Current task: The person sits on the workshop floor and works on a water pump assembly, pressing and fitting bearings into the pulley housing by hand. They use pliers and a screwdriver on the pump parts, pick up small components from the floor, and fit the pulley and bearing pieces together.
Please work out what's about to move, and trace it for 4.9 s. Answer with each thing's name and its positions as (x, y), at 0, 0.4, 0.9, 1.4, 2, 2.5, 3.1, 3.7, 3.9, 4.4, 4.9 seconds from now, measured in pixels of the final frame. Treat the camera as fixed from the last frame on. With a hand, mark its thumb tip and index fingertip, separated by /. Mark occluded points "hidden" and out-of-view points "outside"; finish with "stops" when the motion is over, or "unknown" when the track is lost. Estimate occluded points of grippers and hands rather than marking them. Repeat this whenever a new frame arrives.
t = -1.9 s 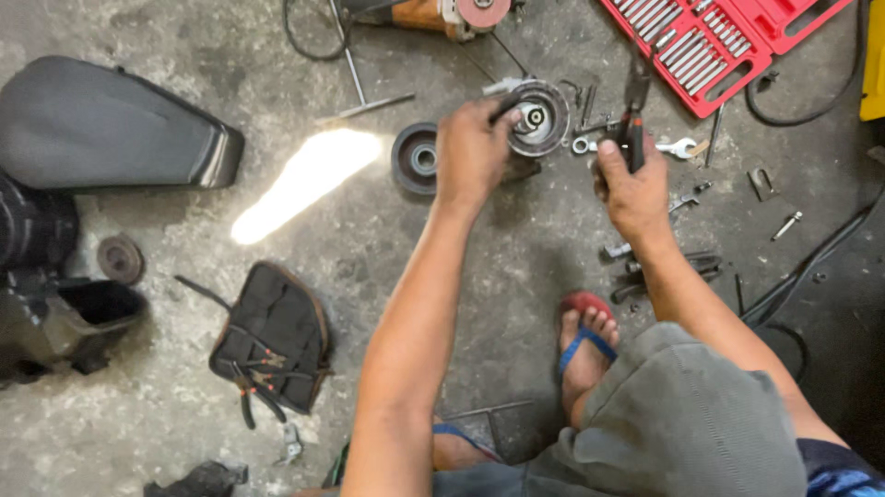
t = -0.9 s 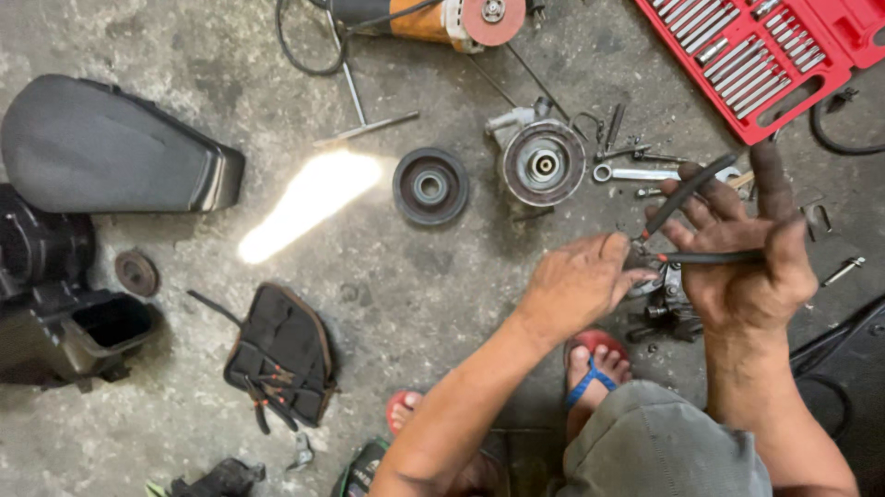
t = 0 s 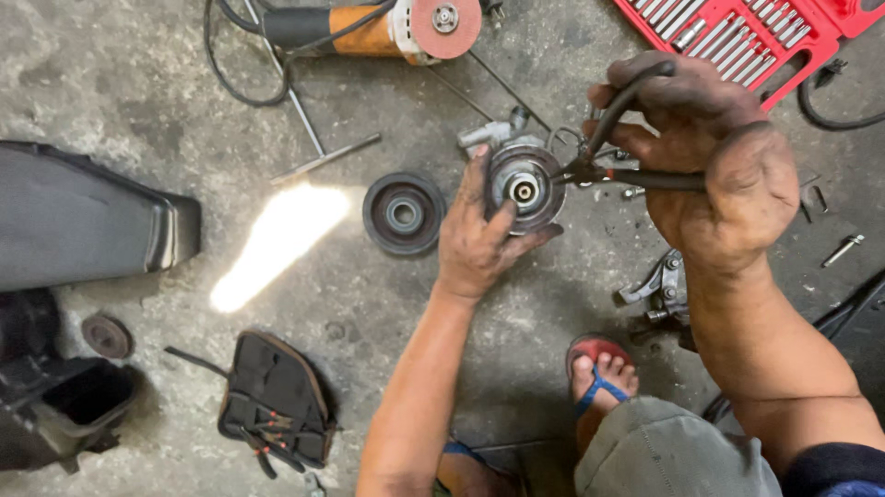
black snap-ring pliers with orange accents: (615, 159) (582, 142) (556, 125) (548, 127) (539, 126) (543, 146) (578, 172) (627, 180) (709, 246) (528, 312) (528, 312)
left hand: (554, 235)/(509, 198) (558, 238)/(512, 200) (559, 239)/(509, 209) (559, 240)/(512, 209) (561, 239)/(512, 208) (560, 239)/(514, 208) (562, 243)/(514, 218) (557, 251)/(512, 227) (556, 246)/(510, 215) (545, 236)/(497, 167) (492, 247)/(485, 142)
right hand: (760, 163)/(644, 106) (709, 144)/(614, 94) (666, 106)/(582, 73) (666, 120)/(582, 79) (644, 125)/(562, 83) (613, 181)/(562, 129) (647, 206)/(595, 167) (728, 215)/(697, 154) (818, 279)/(760, 212) (580, 276)/(600, 233) (694, 404)/(726, 375)

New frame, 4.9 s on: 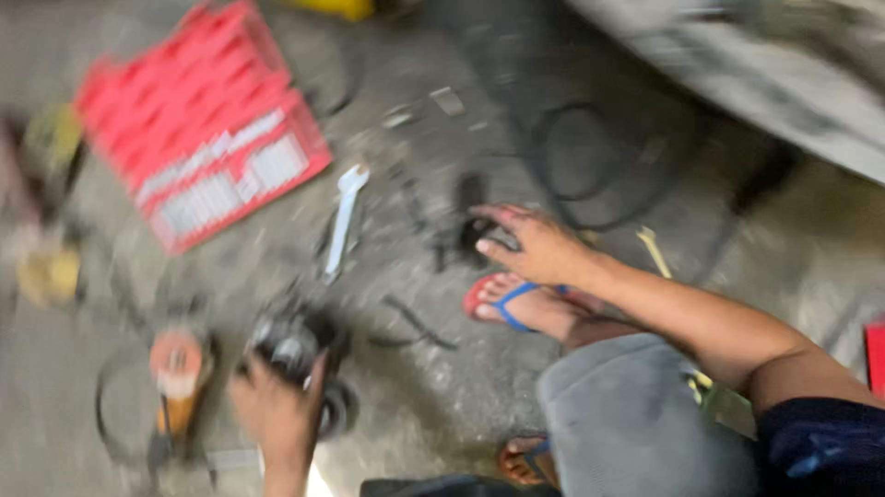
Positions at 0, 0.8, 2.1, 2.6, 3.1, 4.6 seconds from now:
black snap-ring pliers with orange accents: (415, 331) (642, 462) outside outside (527, 218) hidden
left hand: (328, 349)/(246, 336) (552, 274)/(539, 248) (557, 279)/(548, 248) (589, 287)/(582, 253) (583, 286)/(576, 246) (805, 481)/(806, 471)
right hand: (486, 250)/(479, 213) outside outside (782, 436)/(835, 464) outside outside

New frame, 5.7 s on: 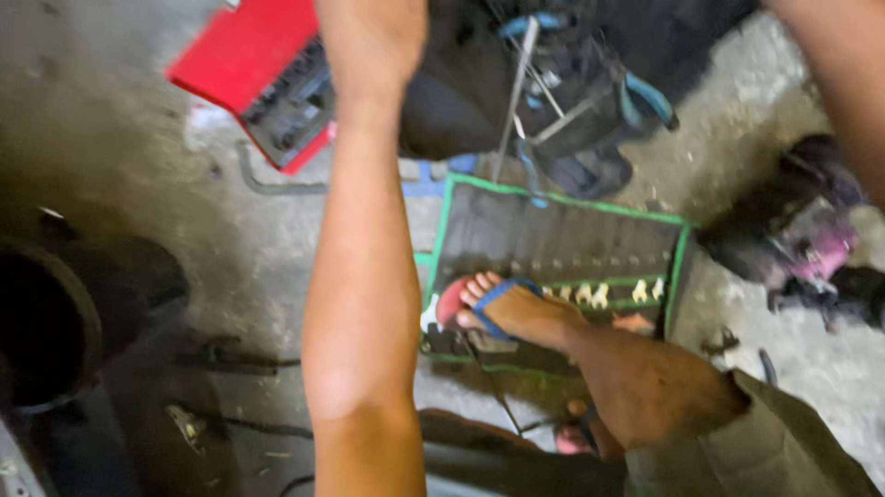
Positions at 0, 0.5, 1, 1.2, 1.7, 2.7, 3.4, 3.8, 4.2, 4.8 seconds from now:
right hand: (589, 93)/(591, 50) (542, 65)/(524, 46) (468, 16)/outside (669, 129)/(661, 122) (211, 481)/(193, 437) outside outside outside outside outside

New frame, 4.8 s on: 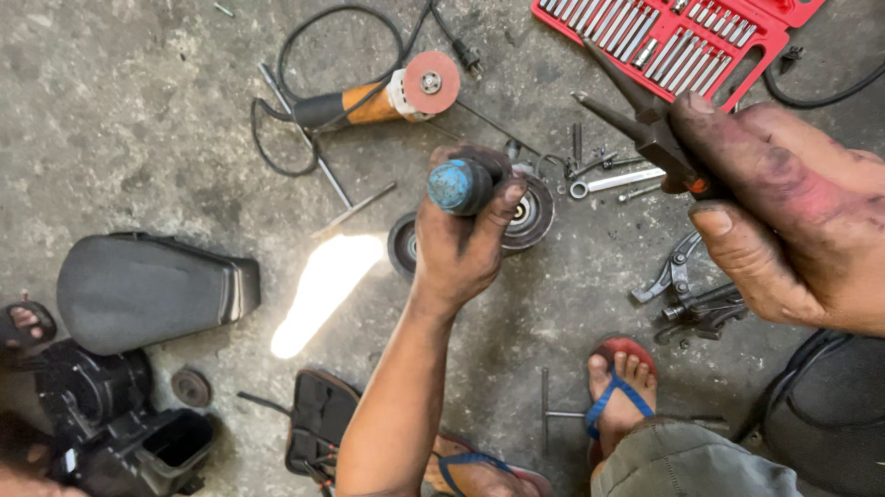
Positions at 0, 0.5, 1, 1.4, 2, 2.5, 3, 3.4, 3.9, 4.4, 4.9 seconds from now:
left hand: (519, 186)/(499, 174) (528, 191)/(506, 165) (538, 204)/(532, 179) (535, 219)/(544, 178) (483, 209)/(470, 192) (516, 256)/(488, 234) (564, 216)/(528, 174) (568, 213)/(537, 171) (565, 226)/(548, 173) (559, 222)/(537, 178) (554, 193)/(522, 171)
right hand: (700, 202)/(693, 105) (646, 246)/(615, 150) (638, 265)/(579, 174) (631, 270)/(525, 218) (648, 266)/(588, 197) (683, 276)/(655, 206) (696, 289)/(664, 216) (690, 293)/(635, 222) (683, 293)/(581, 238) (651, 293)/(570, 225) (659, 281)/(626, 195)

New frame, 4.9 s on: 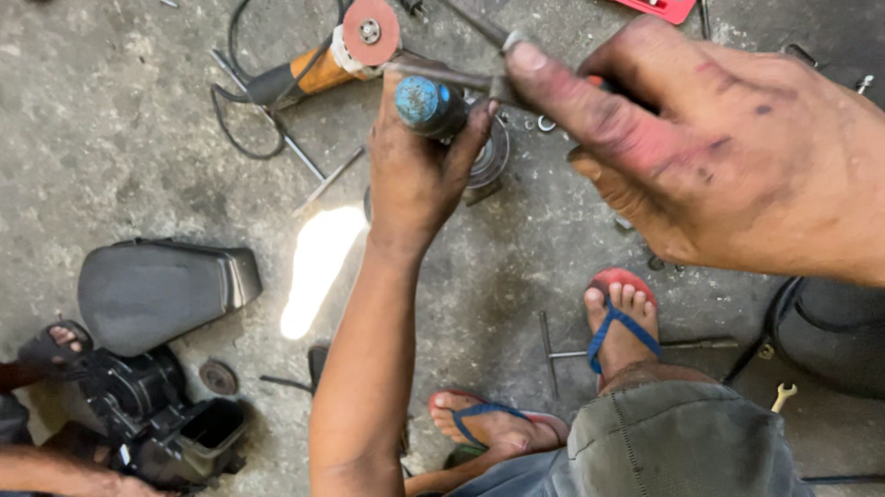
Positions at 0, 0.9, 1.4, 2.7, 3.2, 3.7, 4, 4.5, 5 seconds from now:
left hand: (491, 108)/(453, 90) (448, 163)/(402, 153) (455, 161)/(410, 151) (462, 166)/(411, 158) (431, 220)/(429, 220) (448, 256)/(427, 258) (432, 241)/(414, 248) (516, 294)/(482, 283) (597, 312)/(553, 306)
right hand: (597, 172)/(521, 70) (623, 141)/(589, 47) (578, 194)/(504, 101) (583, 216)/(556, 86) (597, 201)/(577, 219) (489, 200)/(485, 201) (593, 166)/(590, 174) (612, 172)/(599, 174) (637, 186)/(623, 186)

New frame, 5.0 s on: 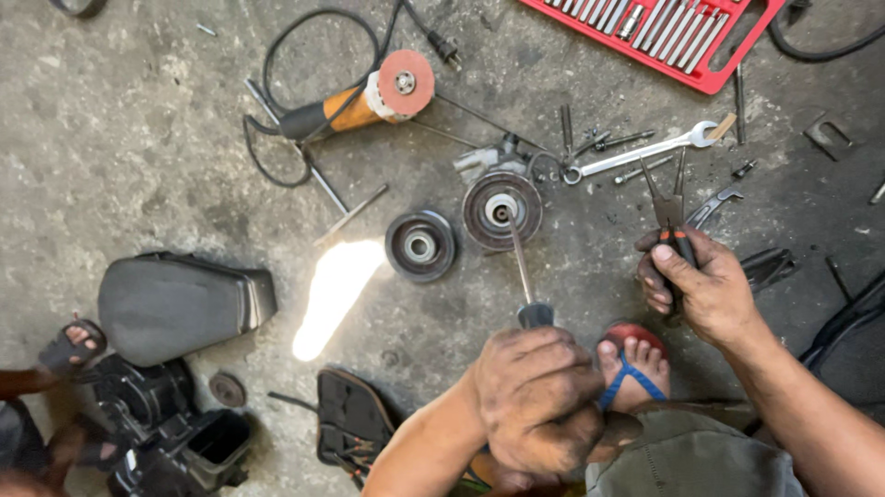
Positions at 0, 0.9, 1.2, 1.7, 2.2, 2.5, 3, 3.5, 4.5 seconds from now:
left hand: (621, 411)/(578, 403) (675, 355)/(641, 339) (666, 323)/(642, 291) (660, 299)/(637, 287) (640, 304)/(632, 276) (655, 281)/(639, 261) (530, 290)/(496, 278) (358, 183)/(352, 204) (422, 151)/(401, 167)
right hand: (659, 252)/(644, 248) (692, 257)/(675, 252) (702, 271)/(688, 258) (706, 414)/(745, 363) (689, 374)/(722, 369) (692, 402)/(713, 376) (675, 294)/(706, 262) (570, 263)/(581, 208) (594, 213)/(593, 158)

